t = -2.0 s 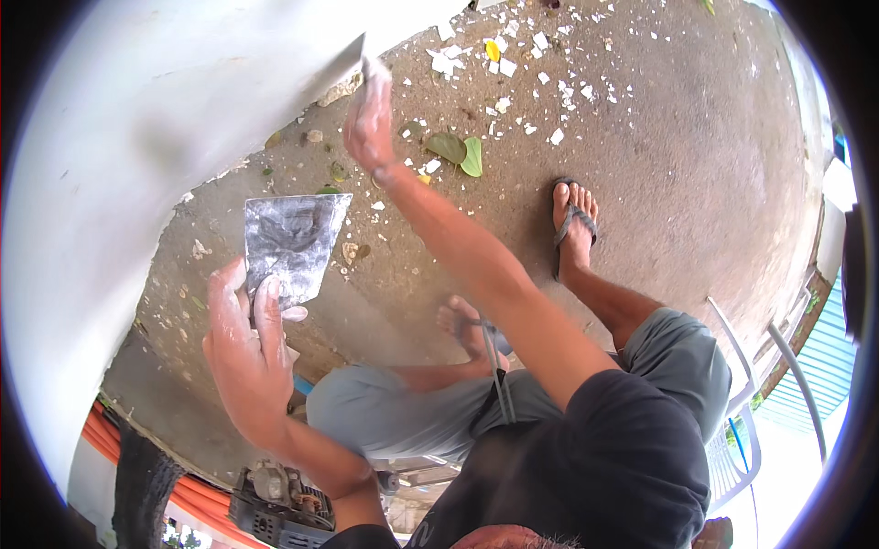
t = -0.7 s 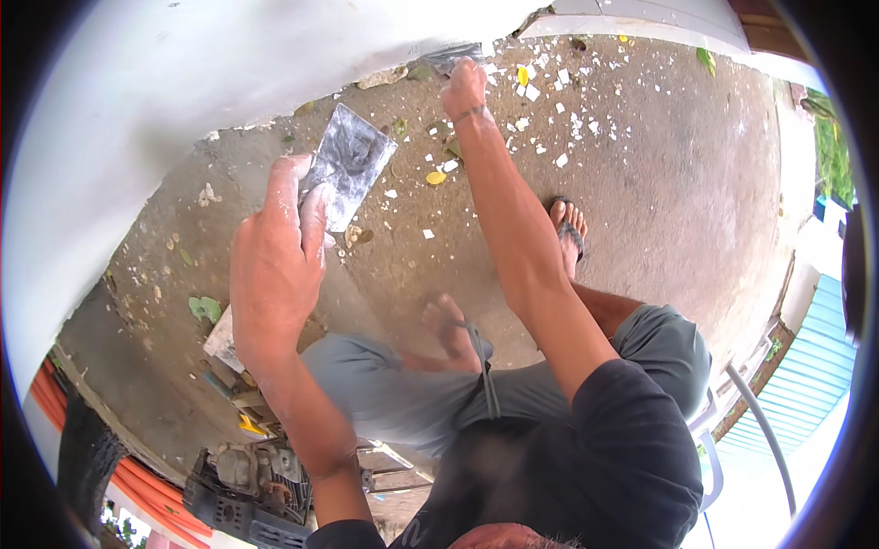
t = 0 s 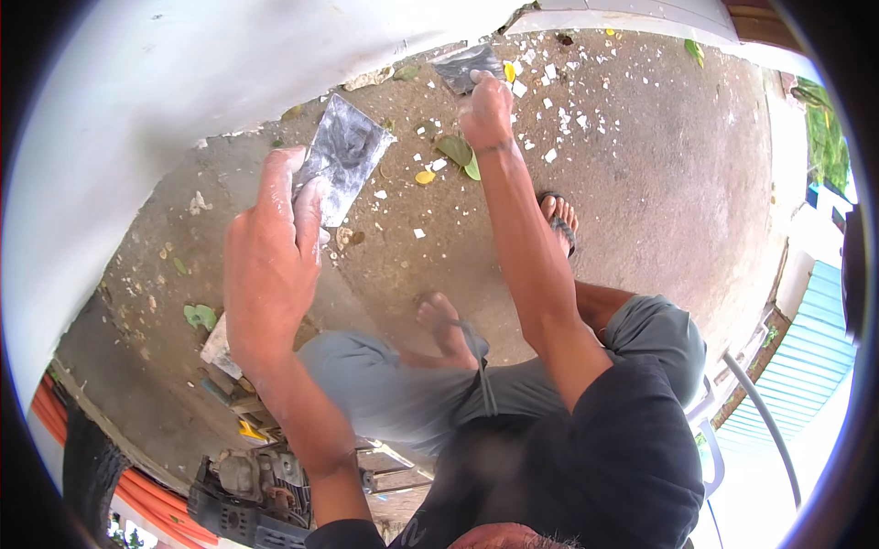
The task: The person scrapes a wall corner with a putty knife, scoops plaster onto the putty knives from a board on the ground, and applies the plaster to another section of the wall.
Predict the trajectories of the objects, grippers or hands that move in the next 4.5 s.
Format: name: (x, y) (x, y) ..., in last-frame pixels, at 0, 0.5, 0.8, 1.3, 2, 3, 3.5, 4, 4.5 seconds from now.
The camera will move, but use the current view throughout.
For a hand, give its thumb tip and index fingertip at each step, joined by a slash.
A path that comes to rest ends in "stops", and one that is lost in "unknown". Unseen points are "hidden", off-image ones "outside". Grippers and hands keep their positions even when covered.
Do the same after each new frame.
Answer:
square metal putty knife: (341, 158) (342, 164) (354, 156) (350, 152) (347, 153) (324, 162) (325, 145) (319, 162) (308, 162)
square metal putty knife: (467, 70) (450, 36) (468, 66) (470, 24) (476, 31) (415, 60) (433, 84) (416, 56) (457, 72)
left hand: (309, 189)/(299, 165) (316, 193)/(306, 165) (323, 184)/(314, 159) (325, 180)/(314, 154) (322, 179)/(309, 153) (315, 178)/(301, 155) (306, 172)/(295, 147) (293, 195)/(279, 172) (282, 194)/(271, 173)
right hand: (478, 72)/(468, 68) (453, 43)/(447, 40) (470, 70)/(465, 63) (479, 42)/(467, 22) (485, 32)/(480, 17) (422, 57)/(423, 43) (441, 84)/(438, 76) (404, 54)/(403, 40) (436, 87)/(433, 77)

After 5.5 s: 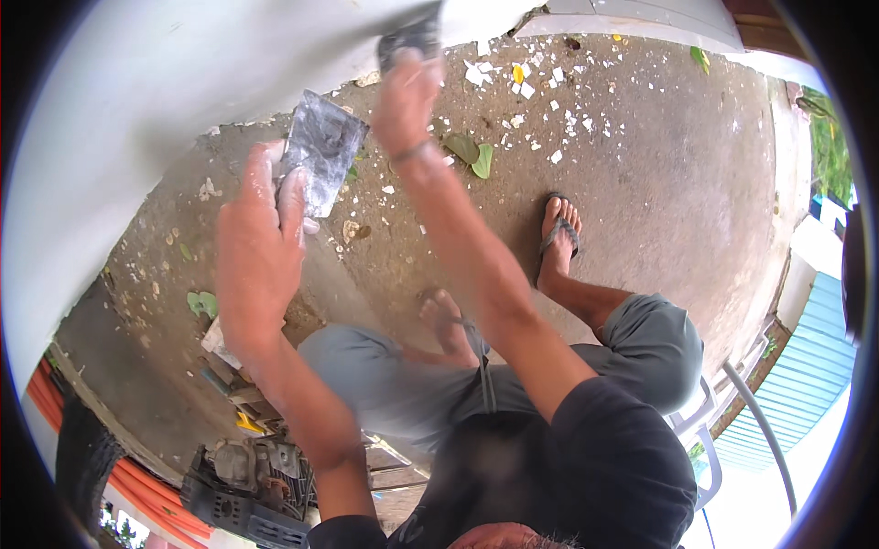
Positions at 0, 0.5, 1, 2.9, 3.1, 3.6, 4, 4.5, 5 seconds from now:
square metal putty knife: (321, 151) (282, 183) (289, 172) (458, 236) (503, 334) hidden hidden hidden hidden
square metal putty knife: (409, 41) (439, 58) (448, 76) outside (730, 92) hidden hidden hidden hidden
left hand: (297, 178)/(287, 157) (254, 201)/(242, 184) (257, 190)/(238, 177) (436, 239)/(430, 227) (485, 341)/(474, 318) unknown
right hand: (400, 52)/(397, 31) (438, 63)/(429, 64) (446, 80)/(439, 75) (568, 20)/(556, 6) (745, 146)/(734, 148) unknown

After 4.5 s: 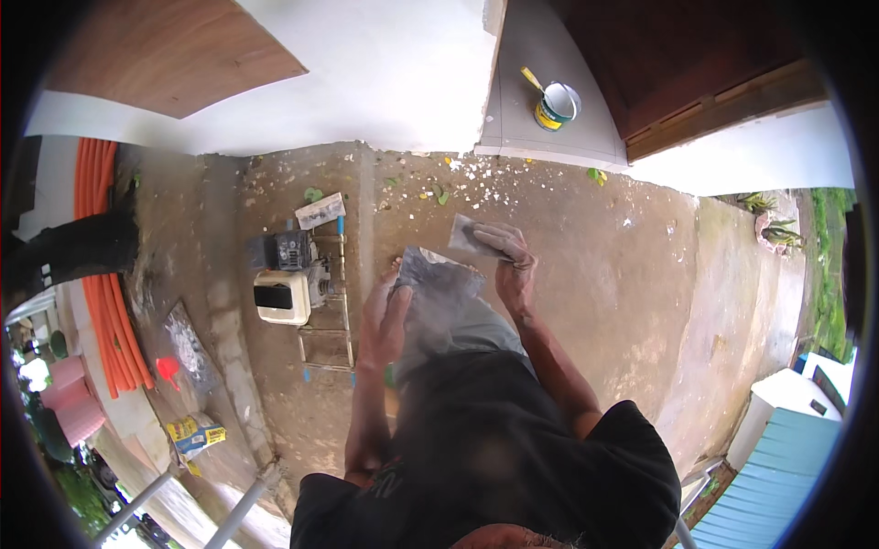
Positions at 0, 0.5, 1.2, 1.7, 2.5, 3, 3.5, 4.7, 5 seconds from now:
square metal putty knife: (438, 280) (392, 263) (412, 257) (395, 267) (402, 233) (339, 202) (392, 204) (713, 291) (746, 259)
square metal putty knife: (481, 237) (472, 256) (445, 247) (438, 271) (500, 199) (461, 191) (524, 228) (650, 392) (705, 351)
left hand: (404, 289)/(401, 266) (366, 274)/(364, 262) (396, 287)/(392, 268) (398, 290)/(378, 260) (369, 230)/(374, 212) (313, 206)/(317, 193) (372, 202)/(376, 188) (717, 285)/(713, 276) (750, 253)/(742, 244)
right hand: (488, 251)/(482, 236) (495, 255)/(482, 241) (459, 246)/(451, 237) (475, 291)/(456, 300) (521, 214)/(511, 201) (485, 192)/(475, 180) (527, 238)/(526, 222) (651, 405)/(650, 402) (708, 361)/(708, 356)

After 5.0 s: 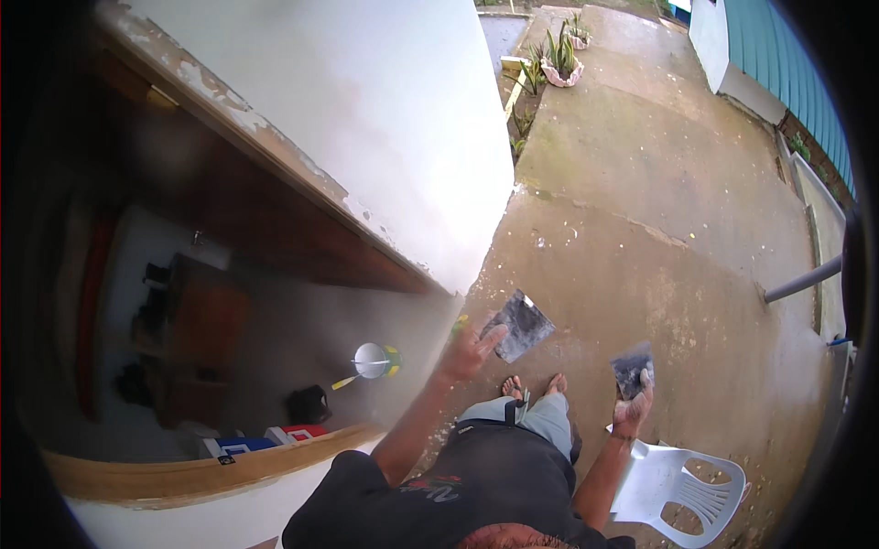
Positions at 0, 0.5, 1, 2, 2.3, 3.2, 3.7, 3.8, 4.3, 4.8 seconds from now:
square metal putty knife: (518, 327) (440, 316) (507, 208) (511, 157) (533, 212) hidden hidden hidden hidden hidden
square metal putty knife: (633, 371) (584, 252) (572, 214) (557, 156) (555, 171) (503, 187) (503, 186) (508, 187) (511, 185) (515, 181)
left hand: (505, 332)/(501, 320) (432, 319)/(424, 321) (496, 203)/(493, 209) (505, 151)/(503, 156) (525, 209)/(523, 210) (537, 265)/(534, 268) (533, 262)/(531, 265) (534, 260)/(532, 263) (537, 259)/(535, 262) (542, 258)/(541, 261)
right hand: (645, 373)/(645, 360) (597, 251)/(593, 249) (584, 209)/(577, 209) (566, 156)/(562, 157) (558, 171)/(555, 173) (502, 194)/(505, 188) (501, 192)/(504, 187) (507, 192)/(510, 187) stops

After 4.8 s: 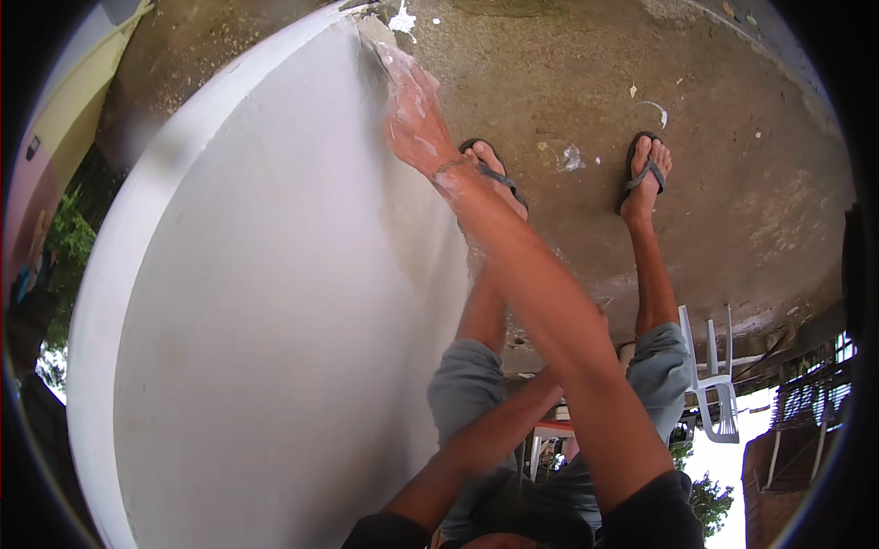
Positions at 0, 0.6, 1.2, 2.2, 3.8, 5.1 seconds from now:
square metal putty knife: hidden (577, 293) (491, 341) (531, 450) hidden (596, 420)
square metal putty knife: (374, 54) (329, 115) (747, 330) (782, 415) hidden (518, 454)
left hand: (588, 328)/(586, 321) (565, 304)/(562, 299) (478, 367)/(464, 357) (545, 453)/(542, 444) (537, 469)/(537, 462) (596, 424)/(598, 416)
right hand: (386, 109)/(372, 61) (360, 163)/(345, 108) (743, 339)/(748, 326) (794, 427)/(798, 404) (498, 466)/(492, 460) (516, 467)/(517, 459)

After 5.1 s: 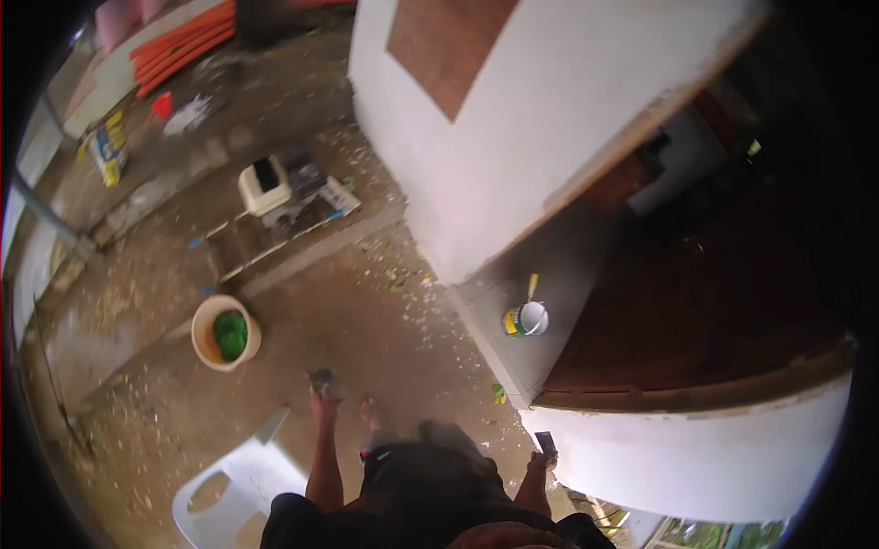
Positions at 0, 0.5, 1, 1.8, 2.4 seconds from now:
square metal putty knife: (324, 383) (262, 409) (341, 486) (124, 439) (70, 337)
square metal putty knife: (545, 445) (508, 353) (369, 233) (240, 264) (137, 196)
left hand: (325, 385)/(320, 382) (263, 408)/(258, 411) (337, 482)/(343, 486) (124, 437)/(139, 441) (66, 344)/(69, 346)
right hand: (554, 448)/(551, 450) (504, 366)/(517, 352) (371, 224)/(379, 220) (240, 255)/(249, 251) (139, 190)/(141, 189)

